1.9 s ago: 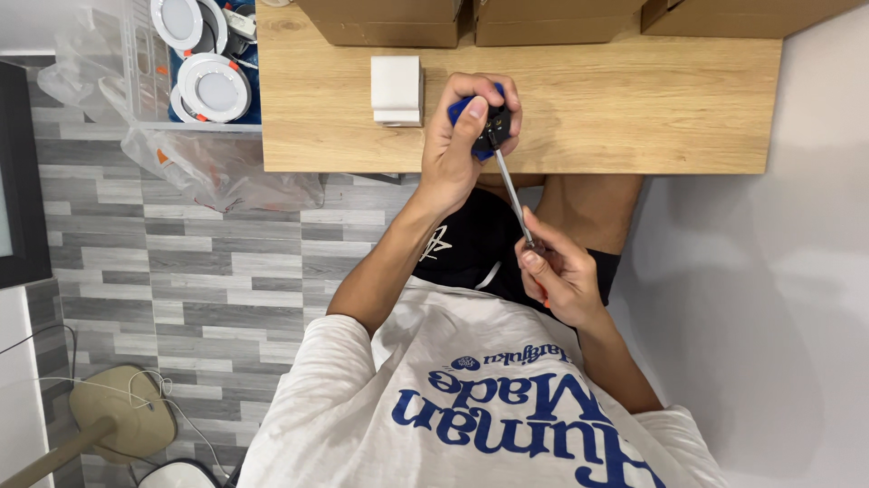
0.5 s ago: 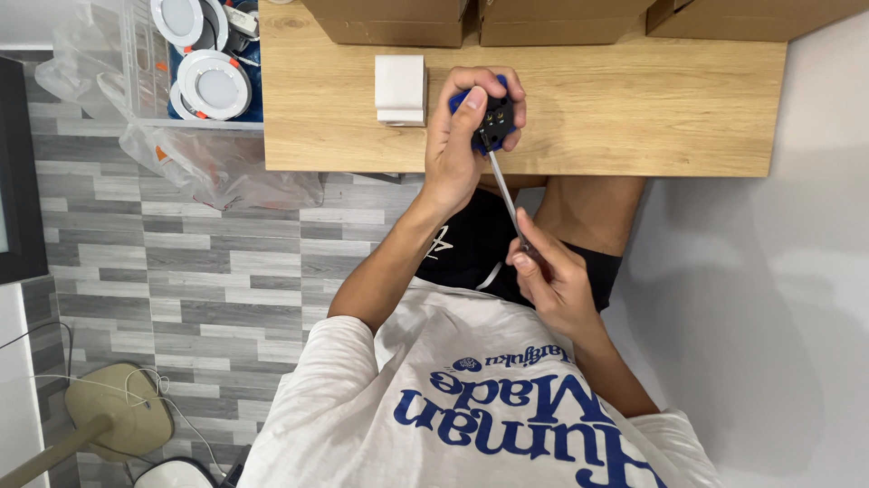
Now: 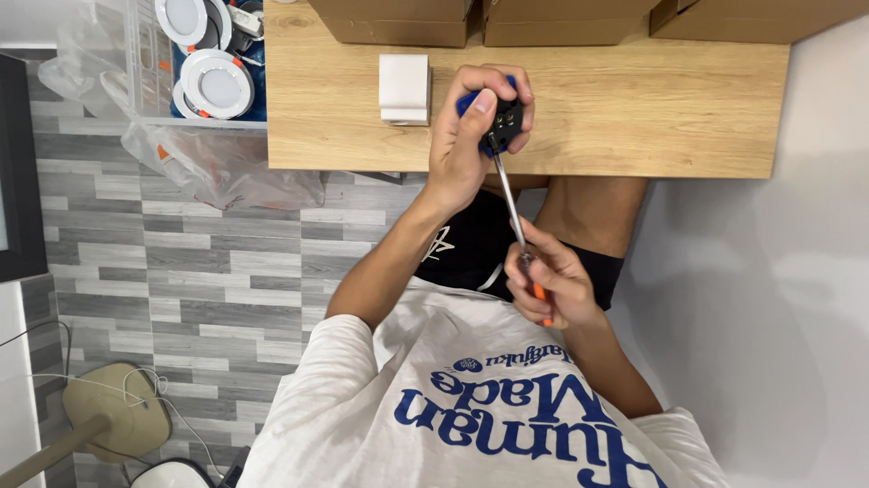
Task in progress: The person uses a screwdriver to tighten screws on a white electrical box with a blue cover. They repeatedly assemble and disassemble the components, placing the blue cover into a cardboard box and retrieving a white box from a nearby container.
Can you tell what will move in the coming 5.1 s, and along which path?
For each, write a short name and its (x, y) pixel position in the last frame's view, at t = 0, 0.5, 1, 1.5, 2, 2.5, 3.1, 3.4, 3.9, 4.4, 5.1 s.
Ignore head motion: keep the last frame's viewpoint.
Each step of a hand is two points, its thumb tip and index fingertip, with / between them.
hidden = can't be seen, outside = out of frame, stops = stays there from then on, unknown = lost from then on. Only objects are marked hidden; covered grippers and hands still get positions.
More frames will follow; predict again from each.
blue socket with flip cover: (494, 119) (466, 72) (466, 117) (476, 122) (477, 125) (484, 141) (503, 156) (517, 167) (517, 163) (513, 167) (512, 160)
orange-handled screwdriver: (521, 237) (534, 212) (583, 149) (575, 129) (577, 111) stops
left hand: (490, 96)/(510, 95) (439, 84)/(470, 1) (489, 163)/(447, 87) (463, 153)/(473, 69) (425, 119)/(482, 43) (437, 102)/(521, 88) (459, 115)/(525, 103) (484, 125)/(549, 124) (486, 128)/(553, 146) (483, 126)/(551, 139) (472, 125)/(539, 108)
right hand: (534, 266)/(521, 221) (543, 247)/(538, 208) (600, 165)/(593, 151) (585, 140)/(582, 131) (583, 124)/(582, 112) (510, 187)/(532, 132) (485, 190)/(498, 135) (535, 156)/(535, 132) (570, 87)/(558, 132) (556, 123)/(549, 129) (507, 190)/(525, 147)

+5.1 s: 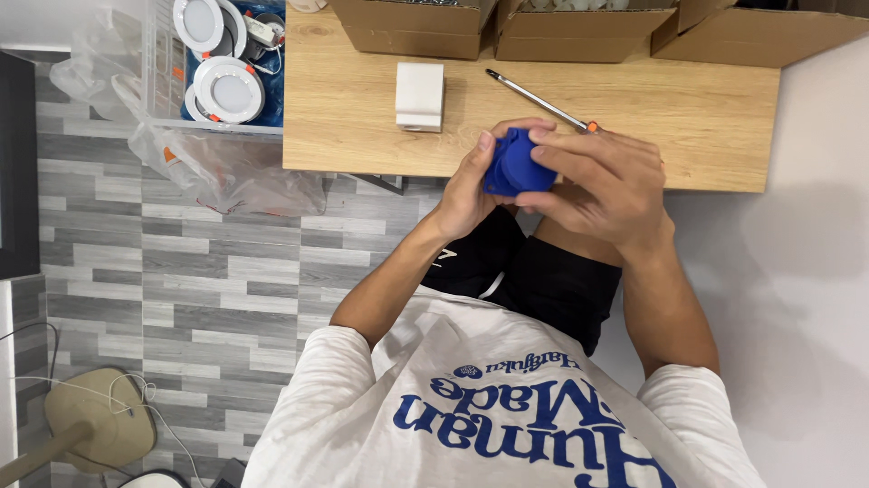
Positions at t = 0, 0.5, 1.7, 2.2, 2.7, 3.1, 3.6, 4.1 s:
blue socket with flip cover: (519, 164) (518, 156) (501, 28) hidden hidden hidden hidden hidden
white electrical box: (420, 96) (420, 96) (420, 96) (420, 96) outside outside outside outside
left hand: (481, 131)/(545, 118) (541, 188)/(526, 98) (527, 54)/outside unknown
right hand: (515, 191)/(533, 151) (546, 164)/(551, 119) (503, 161)/(518, 91) (397, 144)/(410, 89) (495, 35)/outside unknown

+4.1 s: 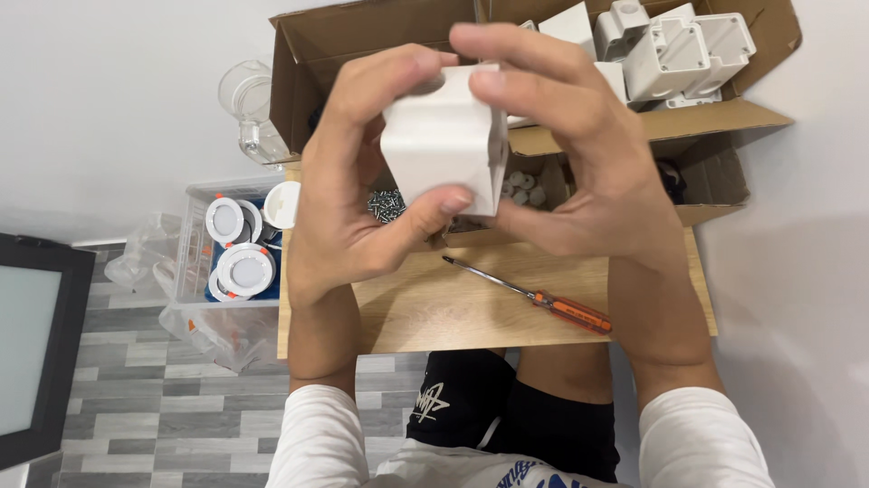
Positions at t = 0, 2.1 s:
left hand: (459, 189)/(425, 66) (444, 150)/(428, 98)
right hand: (455, 201)/(484, 80) (748, 7)/(796, 43)

